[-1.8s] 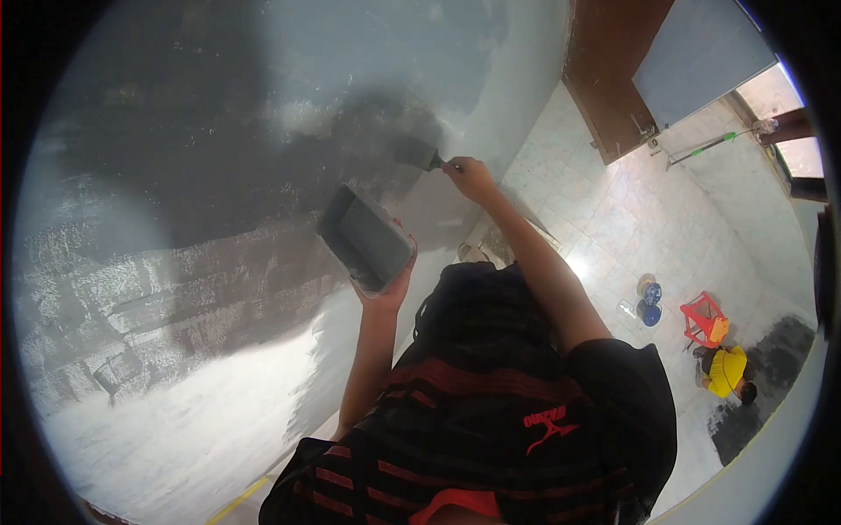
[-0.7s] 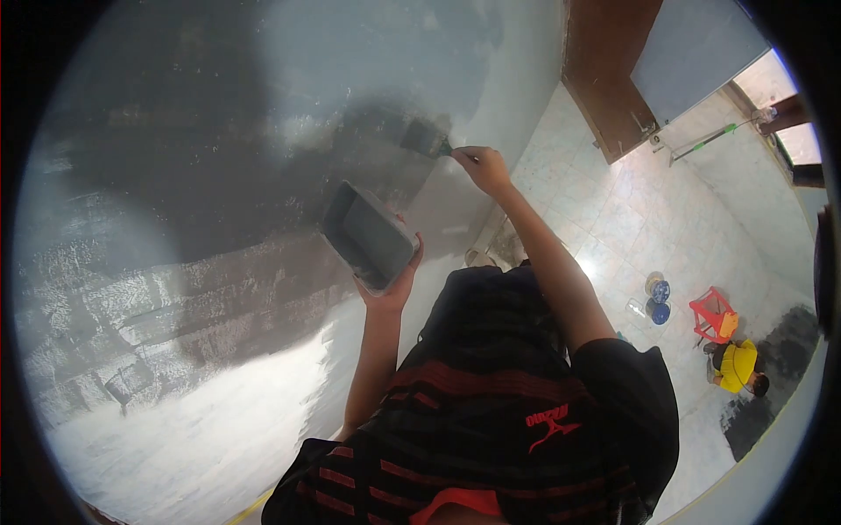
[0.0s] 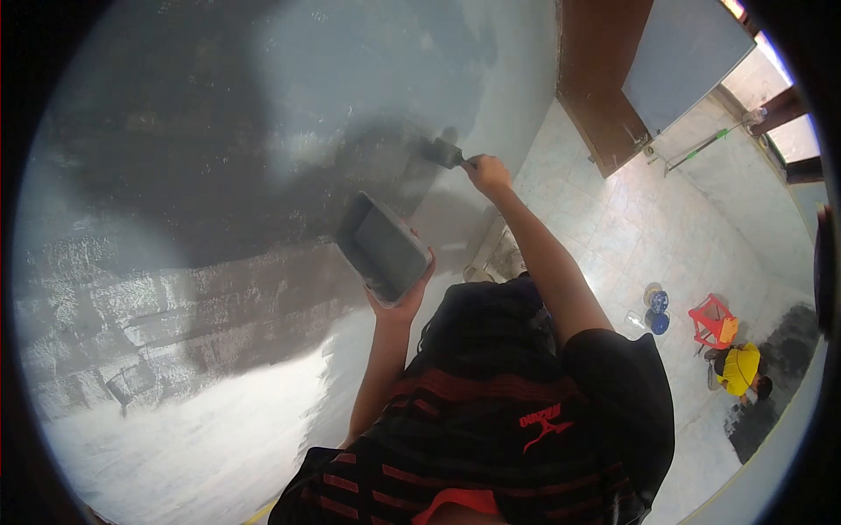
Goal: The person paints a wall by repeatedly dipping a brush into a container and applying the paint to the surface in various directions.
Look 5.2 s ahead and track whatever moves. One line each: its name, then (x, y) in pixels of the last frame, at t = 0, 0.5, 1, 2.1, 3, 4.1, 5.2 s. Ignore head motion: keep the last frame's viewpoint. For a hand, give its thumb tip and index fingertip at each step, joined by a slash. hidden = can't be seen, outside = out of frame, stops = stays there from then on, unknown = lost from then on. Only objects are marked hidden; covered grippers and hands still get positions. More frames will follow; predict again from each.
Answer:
gray rectangular paint container: (382, 248) (381, 249) (374, 252) (381, 258) (374, 267) (406, 243) (402, 258)
green-handled paintbrush: (452, 156) (414, 147) (425, 164) (378, 167) (355, 153) (407, 235) (418, 226)
left hand: (364, 254)/(385, 228) (364, 255)/(384, 229) (357, 261)/(375, 233) (364, 266)/(383, 237) (361, 272)/(377, 246) (382, 252)/(399, 228) (377, 270)/(390, 249)
right hand: (462, 162)/(467, 163) (424, 158)/(426, 155) (445, 173)/(447, 171) (392, 177)/(395, 173) (371, 168)/(375, 162) (426, 227)/(431, 218) (451, 216)/(449, 200)

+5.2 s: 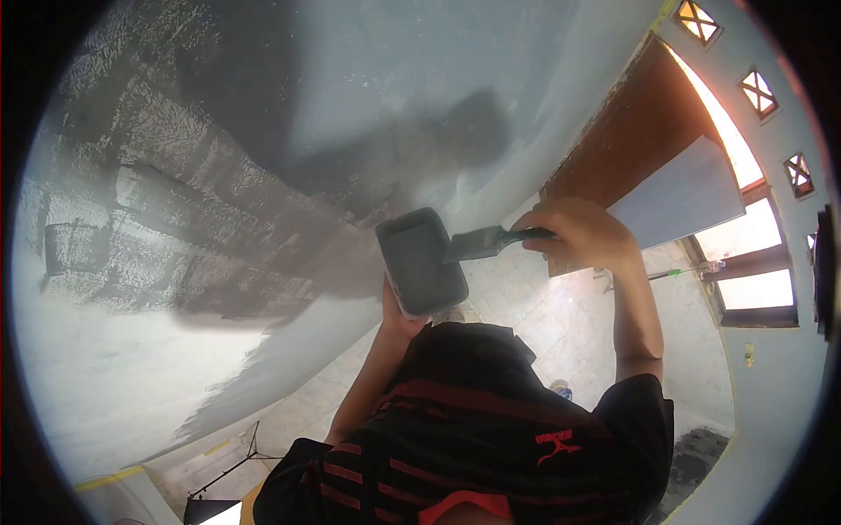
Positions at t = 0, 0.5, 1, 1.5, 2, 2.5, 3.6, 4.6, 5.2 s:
gray rectangular paint container: (422, 262) (414, 260) (391, 263) (391, 265) (390, 267) (395, 267) (396, 260) stops
green-handled paintbrush: (494, 240) (491, 249) (452, 170) (438, 168) (444, 171) (439, 175) (425, 150) (445, 195) (426, 168)
left hand: (392, 264)/(416, 250) (389, 265)/(412, 253) (366, 271)/(392, 252) unknown
right hand: (529, 243)/(526, 232) (522, 239)/(543, 248) (465, 183)/(456, 196) (452, 178)/(439, 191) (458, 185)/(445, 196) (452, 186)/(443, 201) (442, 165)/(434, 183) (455, 204)/(455, 223) (438, 177)/(433, 193)

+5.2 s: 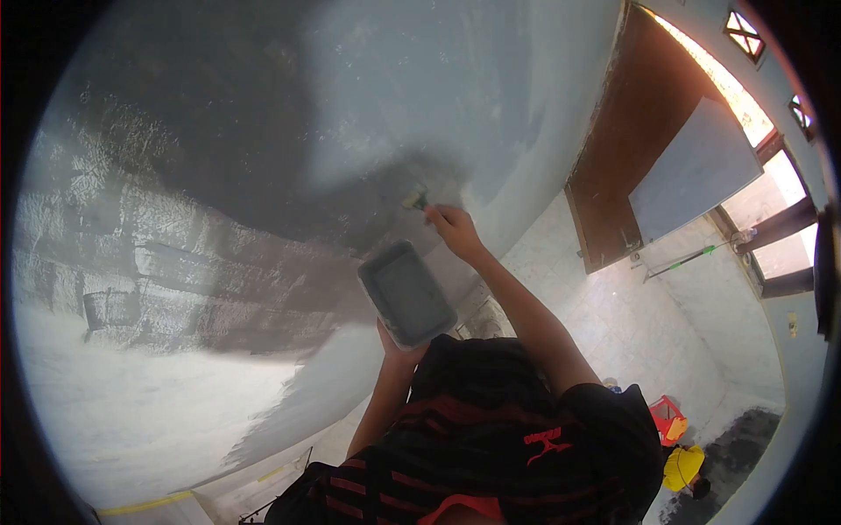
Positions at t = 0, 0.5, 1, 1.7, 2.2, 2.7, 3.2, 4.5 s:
gray rectangular paint container: (407, 294) (398, 300) (395, 307) (390, 326) (379, 335) (377, 331) (371, 334) (369, 335)
green-handled paintbrush: (415, 199) (454, 235) (419, 236) (423, 260) (400, 258) (400, 258) (428, 270) (415, 265)
left hand: (382, 301)/(406, 281) (380, 308)/(398, 293) (374, 312)/(398, 289) (369, 335)/(389, 314) (359, 342)/(378, 320) (358, 338)/(377, 315) stops
right hand: (426, 207)/(428, 222) (463, 245)/(466, 263) (430, 242)/(437, 261) (441, 266)/(441, 286) (410, 269)/(416, 274) (416, 269)/(423, 275) (435, 274)/(442, 281) (429, 276)/(434, 282)

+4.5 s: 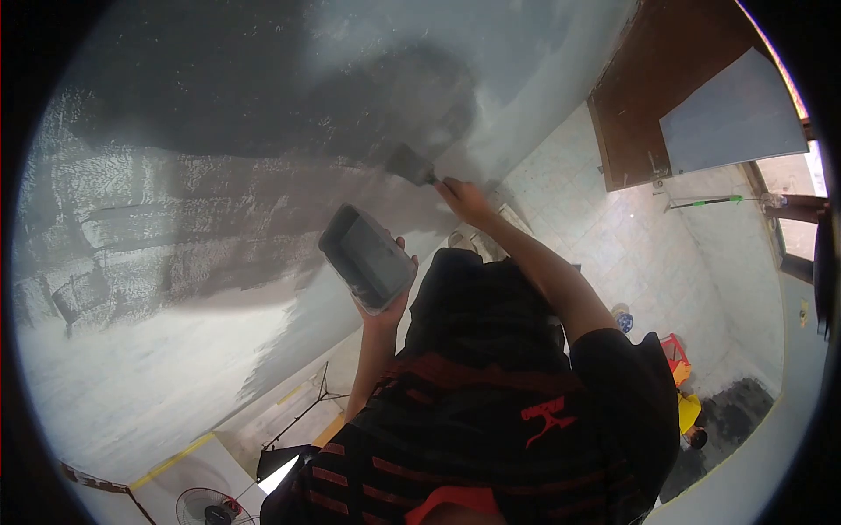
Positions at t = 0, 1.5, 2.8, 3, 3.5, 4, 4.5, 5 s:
gray rectangular paint container: (367, 257) (358, 255) (400, 239) (392, 240) (397, 240) (397, 239) (391, 246) (390, 240)
green-handled paintbrush: (420, 172) (453, 197) (396, 232) (392, 231) (405, 239) (389, 218) (400, 248) (383, 217)
left hand: (350, 262)/(369, 235) (345, 258)/(360, 232) (376, 240)/(392, 219) (370, 241)/(386, 220) (371, 242)/(391, 222) (373, 238)/(394, 218) (364, 245)/(387, 223) (363, 243)/(382, 218)
right hand: (437, 184)/(443, 191) (462, 204)/(466, 205) (419, 228)/(419, 213) (413, 229)/(413, 212) (424, 231)/(422, 220) (405, 214)/(416, 200) (416, 239)/(412, 231) (404, 205)/(401, 193)

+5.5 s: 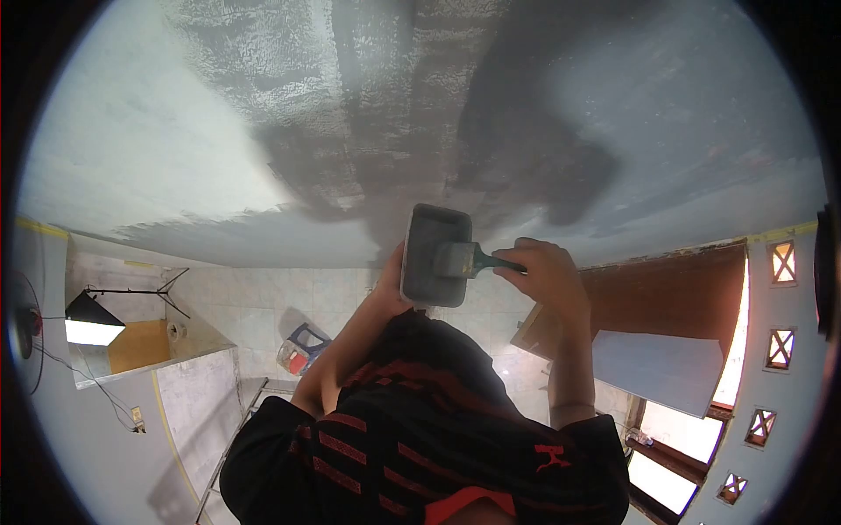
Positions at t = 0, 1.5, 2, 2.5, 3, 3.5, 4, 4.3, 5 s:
gray rectangular paint container: (436, 256) (416, 245) (401, 247) (387, 248) (373, 252) (362, 248) (356, 242) (355, 239) (349, 248)
green-handled paintbrush: (472, 260) (505, 238) (486, 247) (487, 239) (457, 211) (441, 180) (433, 212) (426, 185) (429, 199)
left hand: (414, 238)/(446, 238) (397, 241)/(425, 235) unknown
right hand: (499, 271)/(499, 257) (536, 250)/(536, 233) (516, 240)/(536, 261) (513, 248)/(512, 263) (459, 250)/(452, 246) (438, 217)/(430, 215) (429, 242)/(420, 246) (425, 213)/(414, 220) (428, 223)/(423, 231)

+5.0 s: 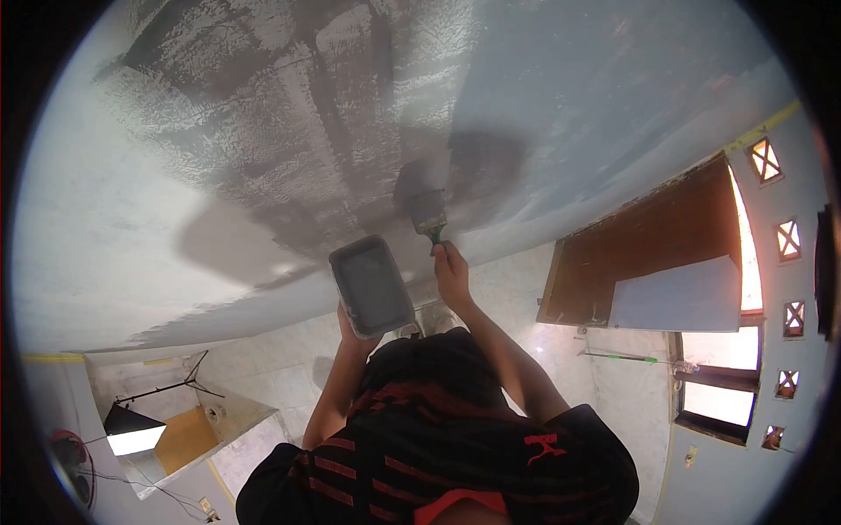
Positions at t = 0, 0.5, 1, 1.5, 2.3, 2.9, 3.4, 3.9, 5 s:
green-handled paintbrush: (431, 223) (447, 233) (442, 251) (432, 242) (434, 242) (437, 221) (454, 233) (451, 253) (452, 253)
right hand: (438, 246)/(435, 254) (455, 261)/(447, 271) (450, 274)/(446, 280) (440, 263)/(438, 274) (445, 261)/(445, 280) (445, 240)/(443, 261) (463, 257)/(460, 277) (458, 272)/(456, 281) (460, 274)/(461, 269)

